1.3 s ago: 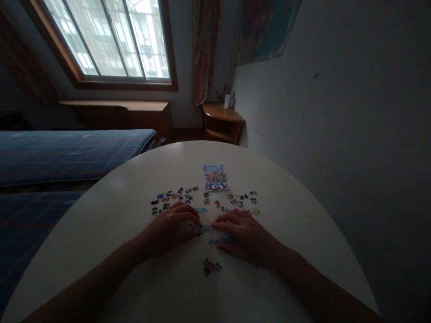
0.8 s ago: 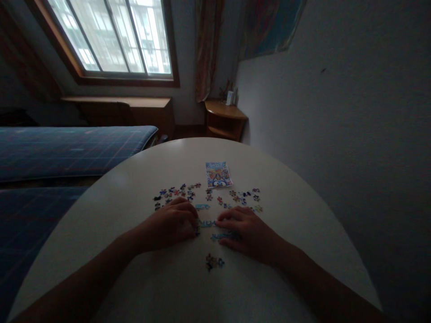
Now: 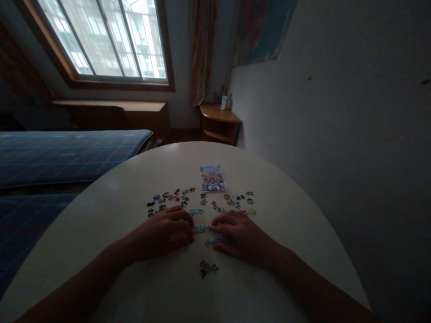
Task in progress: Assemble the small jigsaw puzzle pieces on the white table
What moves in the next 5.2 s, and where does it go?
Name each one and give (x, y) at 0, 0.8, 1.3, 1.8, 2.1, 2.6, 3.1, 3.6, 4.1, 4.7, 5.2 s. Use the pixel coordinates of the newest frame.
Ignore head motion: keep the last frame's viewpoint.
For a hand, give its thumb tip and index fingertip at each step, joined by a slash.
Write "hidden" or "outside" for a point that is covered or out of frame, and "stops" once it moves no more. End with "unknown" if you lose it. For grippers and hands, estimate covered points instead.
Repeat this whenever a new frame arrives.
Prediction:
dark blue puzzle piece: (191, 240) (193, 244) (192, 251) (192, 262) (195, 268) (192, 267) stops
left hand: (187, 240)/(191, 239) (191, 243)/(194, 243) (192, 254)/(192, 257) (191, 265)/(192, 263) (192, 273)/(194, 268) (186, 271)/(190, 259) (180, 234)/(187, 228) (189, 231)/(190, 223) (189, 226)/(192, 223) (190, 221)/(192, 214) (188, 225)/(193, 225)
right hand: (214, 248)/(208, 230) (214, 248)/(208, 230) (214, 248)/(209, 231) (211, 281)/(205, 257) (208, 279)/(203, 264) (208, 274)/(211, 262) (216, 273)/(216, 257) (217, 252)/(209, 228) stops

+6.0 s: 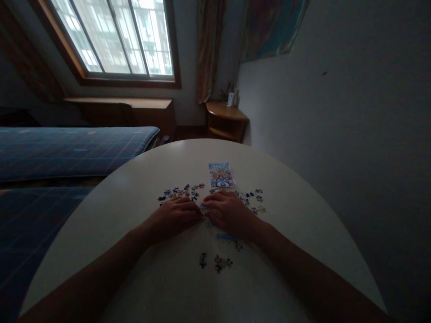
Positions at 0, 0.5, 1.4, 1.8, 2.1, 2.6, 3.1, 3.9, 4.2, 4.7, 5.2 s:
right hand: (206, 213)/(201, 206) (207, 219)/(203, 212) (209, 216)/(203, 208) (219, 227)/(213, 227) (220, 225)/(213, 227) (218, 221)/(212, 222) stops

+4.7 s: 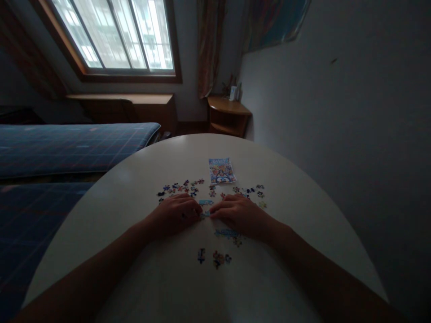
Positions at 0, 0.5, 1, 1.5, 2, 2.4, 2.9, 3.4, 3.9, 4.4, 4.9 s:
left hand: (198, 215)/(200, 214) (198, 216)/(200, 216) (201, 221)/(204, 219) (207, 218)/(208, 211) (207, 221)/(207, 215) (207, 220)/(208, 214) (207, 218)/(208, 213) (206, 218)/(208, 213) (204, 213)/(206, 209) stops
right hand: (217, 217)/(211, 220) (215, 218)/(211, 219) (207, 220)/(202, 214) (214, 211)/(216, 198) (215, 212)/(218, 202) (215, 212)/(218, 200) (215, 213)/(218, 199) (216, 211)/(213, 203) (213, 219)/(207, 203) (214, 219)/(207, 205) (213, 217)/(208, 207)

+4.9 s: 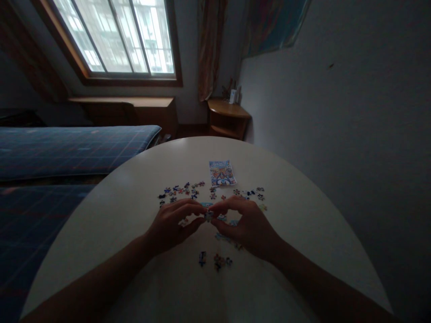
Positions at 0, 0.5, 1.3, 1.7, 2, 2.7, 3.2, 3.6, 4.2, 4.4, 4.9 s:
blue multicolored puzzle piece: (209, 215) (205, 215) (200, 214) (201, 213) (201, 213) (201, 216) stops
left hand: (203, 217)/(206, 213) (203, 219)/(203, 214) (196, 215)/(197, 214) (198, 213)/(199, 213) (197, 214)/(198, 214) (196, 216)/(198, 217) (197, 215)/(199, 217) (197, 217)/(197, 219) (183, 206)/(186, 203) (181, 200)/(187, 195) (186, 202)/(192, 198)
right hand: (213, 220)/(208, 210) (210, 219)/(206, 212) (216, 222)/(215, 226) (209, 221)/(204, 206) (209, 221)/(204, 208) (210, 221)/(206, 207) (211, 224)/(207, 209) (209, 226)/(204, 210) (211, 224)/(204, 207) (209, 234)/(200, 218) (217, 213)/(213, 203)

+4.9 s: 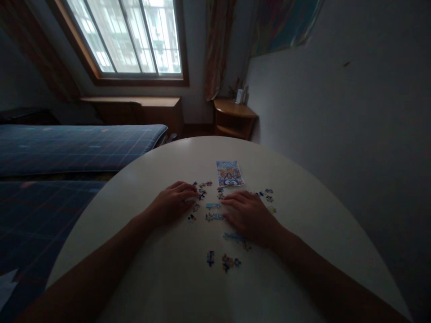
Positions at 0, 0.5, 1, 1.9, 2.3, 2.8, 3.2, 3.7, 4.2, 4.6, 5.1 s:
left hand: (194, 201)/(199, 197) (195, 207)/(199, 196) (181, 188)/(182, 183) (168, 188)/(169, 189) (166, 194)/(168, 193) (168, 194)/(169, 196) (165, 205)/(169, 201) (178, 211)/(184, 206) (200, 206)/(202, 203) (207, 215)/(214, 208) (207, 214)/(215, 203)
right hand: (225, 214)/(220, 204) (239, 205)/(234, 200) (241, 201)/(238, 197) (250, 198)/(245, 194) (250, 198)/(245, 195) (250, 198)/(245, 194) (250, 198)/(245, 194) (250, 198)/(245, 195) (270, 196)/(266, 195) (274, 201)/(270, 201) (272, 197)/(268, 197)

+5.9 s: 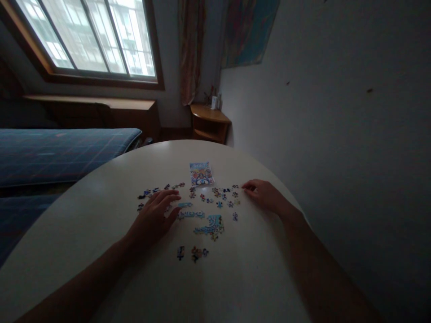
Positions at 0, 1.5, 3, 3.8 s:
left hand: (178, 207)/(180, 200) (189, 218)/(197, 198) (161, 198)/(167, 193) (163, 185)/(165, 184)
right hand: (246, 190)/(241, 189) (225, 191)/(221, 186) (217, 197)/(214, 186) (224, 188)/(221, 181)

